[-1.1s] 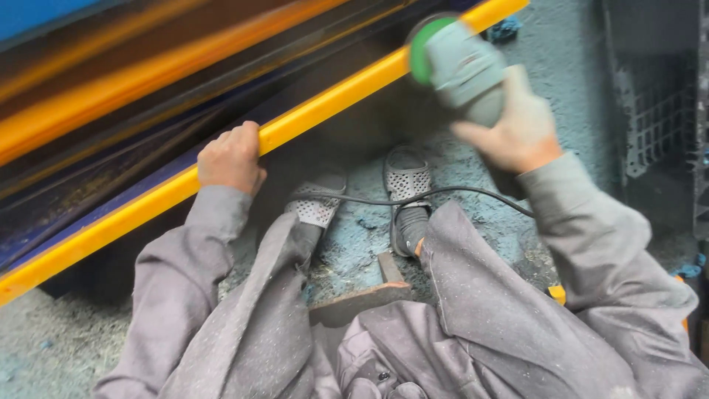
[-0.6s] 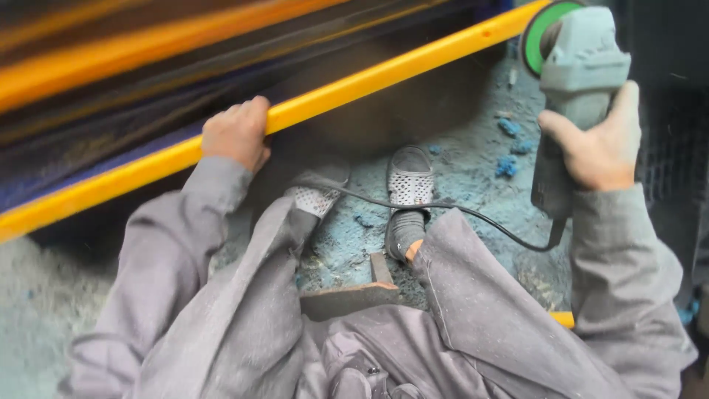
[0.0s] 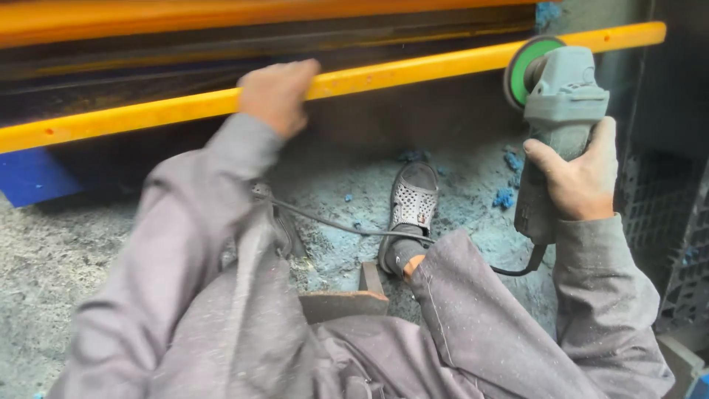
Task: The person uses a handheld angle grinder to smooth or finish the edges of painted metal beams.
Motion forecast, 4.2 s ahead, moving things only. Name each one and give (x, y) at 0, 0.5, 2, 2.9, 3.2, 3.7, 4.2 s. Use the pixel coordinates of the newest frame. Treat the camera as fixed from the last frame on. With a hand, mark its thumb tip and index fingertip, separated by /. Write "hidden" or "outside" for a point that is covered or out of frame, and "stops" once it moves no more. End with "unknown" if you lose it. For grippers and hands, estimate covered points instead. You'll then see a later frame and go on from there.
grey angle grinder with green disc: (559, 124) (402, 122) (475, 111) (487, 116) (492, 96) (284, 129) (255, 127)
left hand: (295, 97)/(305, 75) (83, 135)/(73, 124) (64, 148)/(65, 135) (76, 141)/(72, 131) (89, 140)/(88, 132) (117, 143)/(110, 129) (110, 142)/(107, 132)
right hand: (530, 147)/(574, 126) (386, 151)/(426, 112) (449, 139)/(490, 106) (462, 144)/(504, 111) (465, 117)/(512, 87) (277, 162)/(305, 117) (254, 160)/(274, 110)

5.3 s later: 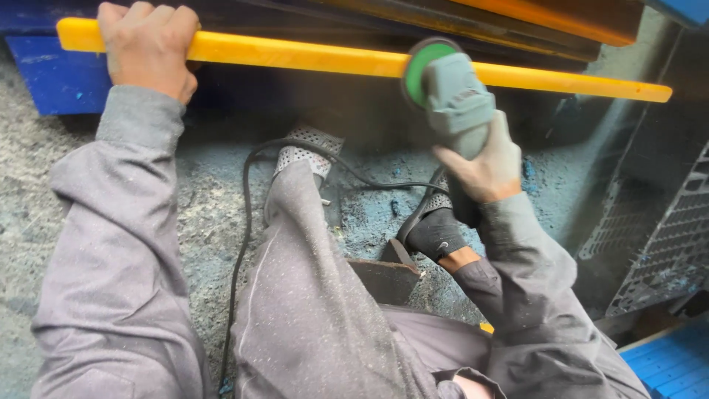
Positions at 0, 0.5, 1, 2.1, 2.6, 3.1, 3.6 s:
grey angle grinder with green disc: (459, 120) (577, 129) (333, 120) (161, 126) (387, 131) (174, 108) (403, 131)
left hand: (167, 51)/(181, 45) (172, 53)/(183, 50) (151, 76)/(156, 65) (144, 82)/(121, 63) (176, 85)/(136, 53) (162, 86)/(133, 56) (176, 85)/(156, 68)
right hand: (439, 150)/(480, 118) (549, 140)/(587, 122) (327, 159)/(354, 110) (183, 170)/(191, 112) (367, 162)/(393, 110) (193, 158)/(201, 90) (383, 159)/(406, 110)

